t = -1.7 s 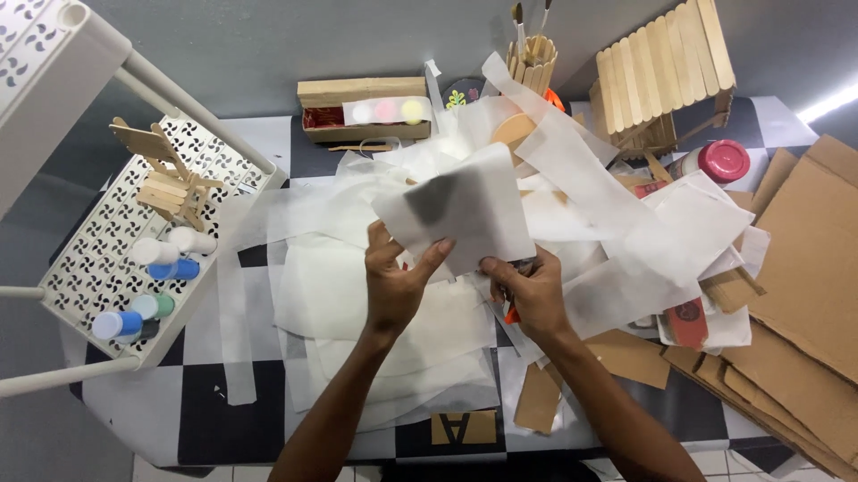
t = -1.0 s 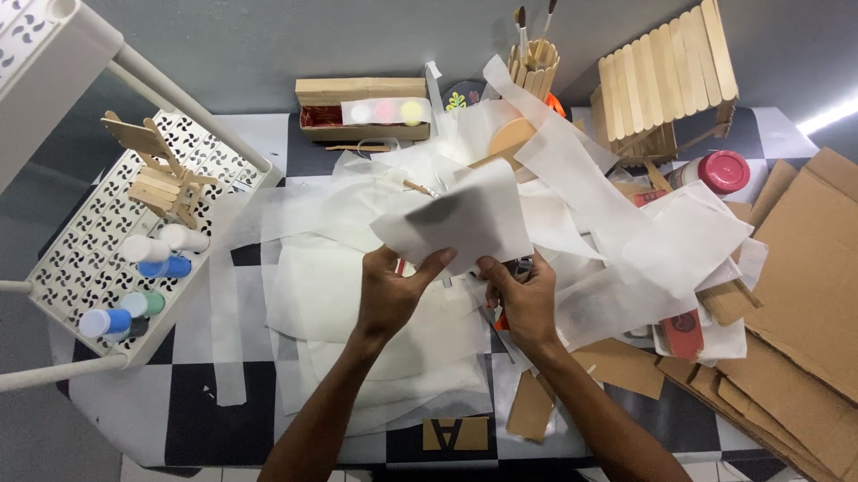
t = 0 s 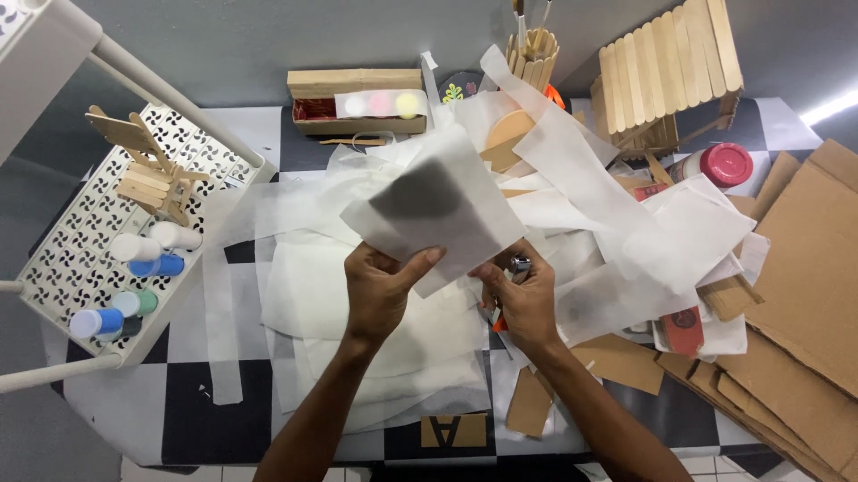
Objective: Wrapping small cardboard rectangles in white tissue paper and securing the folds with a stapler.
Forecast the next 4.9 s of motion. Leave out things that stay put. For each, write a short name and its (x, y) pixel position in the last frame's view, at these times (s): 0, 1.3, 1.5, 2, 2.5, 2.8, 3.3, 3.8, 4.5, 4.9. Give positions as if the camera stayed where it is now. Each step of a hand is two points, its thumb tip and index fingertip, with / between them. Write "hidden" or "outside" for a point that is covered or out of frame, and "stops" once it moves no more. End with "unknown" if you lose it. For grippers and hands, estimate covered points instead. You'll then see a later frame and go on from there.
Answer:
cardboard rectangle wrapped in white tissue: (432, 209) (402, 201) (415, 210) (406, 270) (429, 209) (455, 202) (473, 206) (429, 193) (398, 176) (427, 187)
metal stapler with orange tips: (509, 288) (553, 263) (515, 284) (484, 300) (495, 289) (502, 284) (509, 287) (492, 269) (502, 247) (484, 269)
left hand: (438, 259)/(424, 238) (404, 246)/(394, 230) (413, 254)/(396, 253) (420, 273)/(404, 274) (431, 254)/(412, 228) (453, 248)/(393, 214) (511, 286)/(437, 223) (448, 247)/(387, 199) (415, 225)/(364, 188) (432, 240)/(391, 194)
right hand: (477, 263)/(486, 252) (516, 230)/(569, 204) (475, 261)/(481, 261) (438, 278)/(440, 268) (461, 263)/(466, 259) (477, 252)/(481, 250) (489, 250)/(501, 258) (474, 282)/(471, 263) (505, 268)/(516, 246) (486, 257)/(472, 266)

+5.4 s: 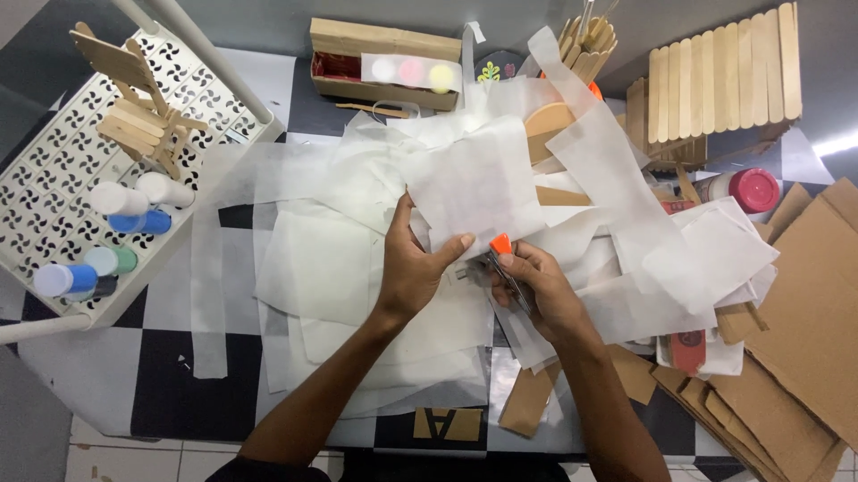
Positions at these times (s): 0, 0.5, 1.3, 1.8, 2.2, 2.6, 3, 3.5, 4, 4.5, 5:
cardboard rectangle wrapped in white tissue: (473, 187) (474, 191) (474, 198) (477, 192) (446, 166) (438, 167) (463, 174) (439, 167) (427, 162) (458, 173) (479, 191)
metal stapler with orange tips: (508, 272) (506, 274) (510, 280) (506, 277) (491, 261) (485, 263) (484, 261) (483, 266) (481, 264) (482, 270) (487, 284)
left hand: (475, 237)/(436, 185) (480, 239)/(440, 186) (480, 240)/(429, 180) (478, 236)/(442, 184) (449, 217)/(437, 190) (437, 214)/(424, 188) (453, 217)/(448, 198) (425, 205)/(427, 182) (410, 198)/(406, 175) (437, 212)/(437, 189) (461, 224)/(460, 211)
right hand: (501, 253)/(493, 263) (502, 247)/(496, 263) (499, 247)/(495, 264) (497, 246)/(491, 262) (474, 268)/(493, 236) (465, 265)/(487, 231) (466, 265)/(483, 231) (465, 265)/(485, 234) (464, 267)/(484, 235) (456, 276)/(485, 242) (474, 266)/(492, 268)

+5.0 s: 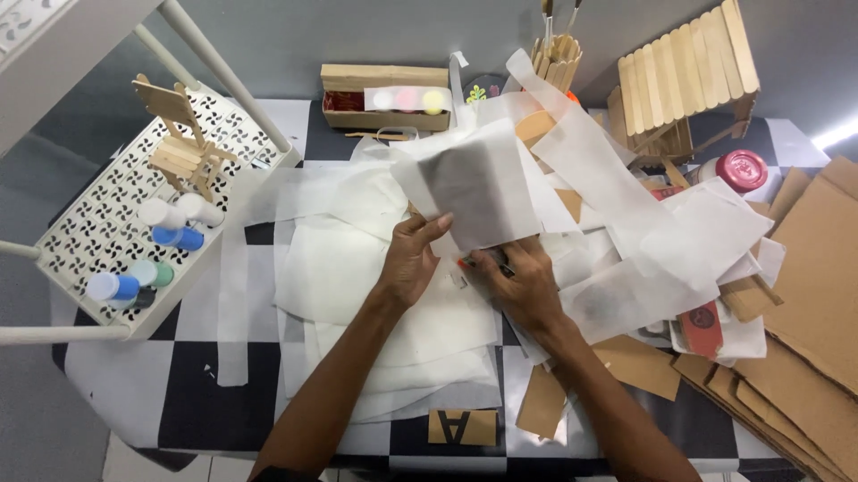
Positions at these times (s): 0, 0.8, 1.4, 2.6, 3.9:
cardboard rectangle wrapped in white tissue: (469, 185) (485, 191) (449, 195) (432, 180) (349, 152)
left hand: (455, 215)/(455, 205) (472, 246)/(450, 281) (470, 239)/(470, 214) (461, 226)/(456, 200) (362, 174)/(362, 149)
right hand: (470, 252)/(490, 256) (504, 243)/(498, 245) (499, 238)/(498, 242) (494, 241)/(493, 243) (501, 242)/(497, 235)

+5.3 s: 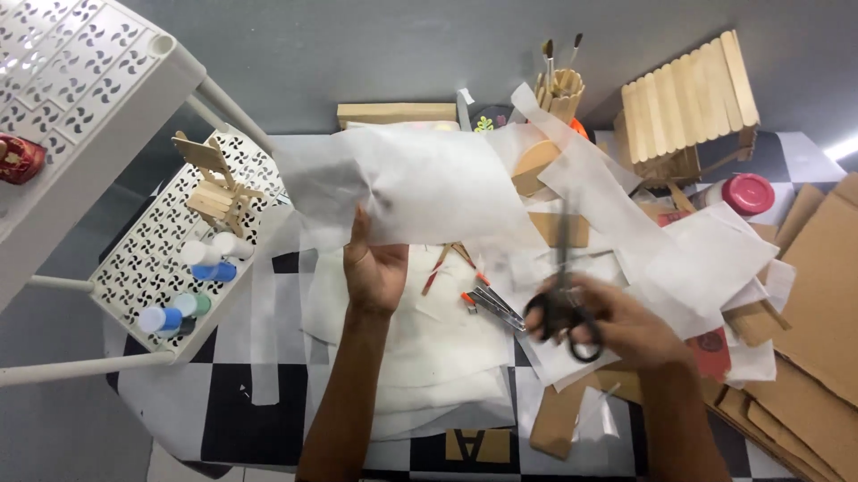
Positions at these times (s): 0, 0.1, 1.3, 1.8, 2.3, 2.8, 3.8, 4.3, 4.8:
cardboard rectangle wrapped in white tissue: (335, 187) (334, 191) (409, 213) (412, 214) (421, 216) (436, 219) (461, 226) (463, 229) (415, 187)
black-handled scissors: (563, 288) (609, 269) (480, 292) (478, 287) (485, 285) (497, 279) (528, 282) (552, 271) (544, 271)
white tissue paper offcut: (463, 187) (451, 192) (486, 219) (487, 229) (502, 235) (518, 240) (549, 256) (545, 248) (564, 196)
left hand: (356, 200)/(372, 185) (356, 206)/(371, 191) (446, 232)/(452, 220) (452, 228)/(460, 219) (460, 236)/(457, 216) (471, 243)/(471, 225) (497, 257)/(493, 232) (496, 265)/(486, 235) (438, 227)/(430, 203)
right hand: (570, 341)/(534, 290) (595, 318)/(577, 260) (470, 333)/(468, 297) (464, 328)/(466, 299) (471, 322)/(473, 293) (478, 315)/(484, 296) (495, 310)/(497, 280) (506, 302)/(514, 267) (528, 277)/(545, 234)

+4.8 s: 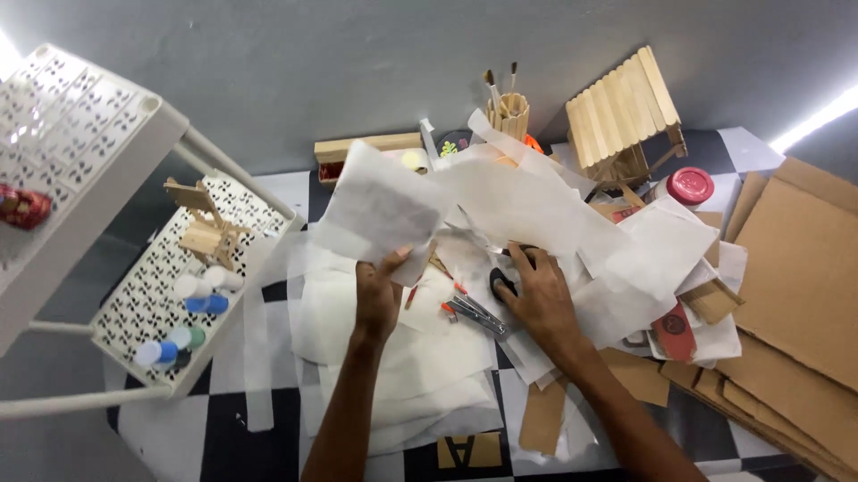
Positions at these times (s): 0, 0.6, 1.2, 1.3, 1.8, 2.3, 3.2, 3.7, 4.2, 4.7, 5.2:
cardboard rectangle wrapped in white tissue: (382, 212) (420, 219) (438, 248) (449, 224) (445, 209) (404, 194) (429, 201) (437, 209) (417, 205) stops
metal stapler with orange tips: (473, 312) (473, 312) (473, 312) (473, 312) (473, 312) (460, 304) (487, 272) (498, 269) (508, 259) (520, 255) (505, 270)
black-handled scissors: (501, 274) (459, 270) stops
white tissue paper offcut: (523, 208) (508, 183) stops
left hand: (406, 245)/(398, 225) (426, 270)/(425, 256) (428, 281)/(436, 276) (424, 255)/(422, 224) (447, 257)/(421, 227) (413, 242)/(387, 223) (426, 250)/(410, 237) (434, 253)/(418, 241) (417, 247)/(401, 237) stops
right hand: (500, 286)/(511, 245) (468, 249)/(463, 234) (460, 264)/(469, 262) (468, 243)/(470, 247) (465, 239)/(466, 238) (437, 326)/(468, 303) (463, 250)/(457, 260) (459, 236)/(465, 259) (466, 228)/(473, 263) (477, 216)/(487, 263) (457, 246)/(481, 274)

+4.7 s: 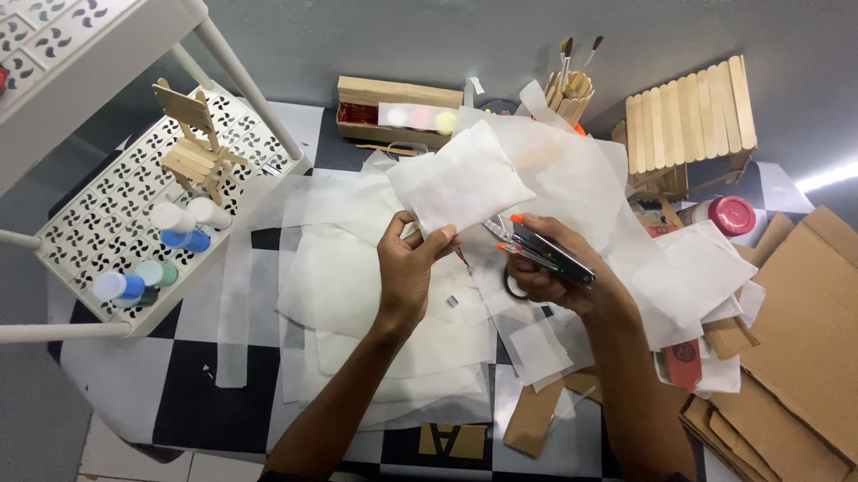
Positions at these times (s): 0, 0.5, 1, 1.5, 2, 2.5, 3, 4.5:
cardboard rectangle wrapped in white tissue: (460, 181) (455, 178) (475, 188) (485, 194) (459, 173) (463, 182) (476, 171) (439, 191)
metal stapler with orange tips: (547, 252) (525, 263) (516, 257) (519, 258) (526, 261) (572, 217) (577, 220) (537, 228)
left hand: (452, 227)/(431, 211) (448, 226)/(429, 212) (464, 234)/(446, 219) (471, 237)/(452, 222) (444, 225)/(430, 205) (434, 225)/(431, 210) (454, 226)/(447, 209) (477, 234)/(463, 215)
right hand: (525, 204)/(525, 257) (496, 232)/(513, 267) (495, 226)/(501, 255) (495, 231)/(513, 259) (516, 234)/(512, 249) (528, 223)/(539, 215) (522, 222)/(545, 218) (490, 237)/(506, 229)

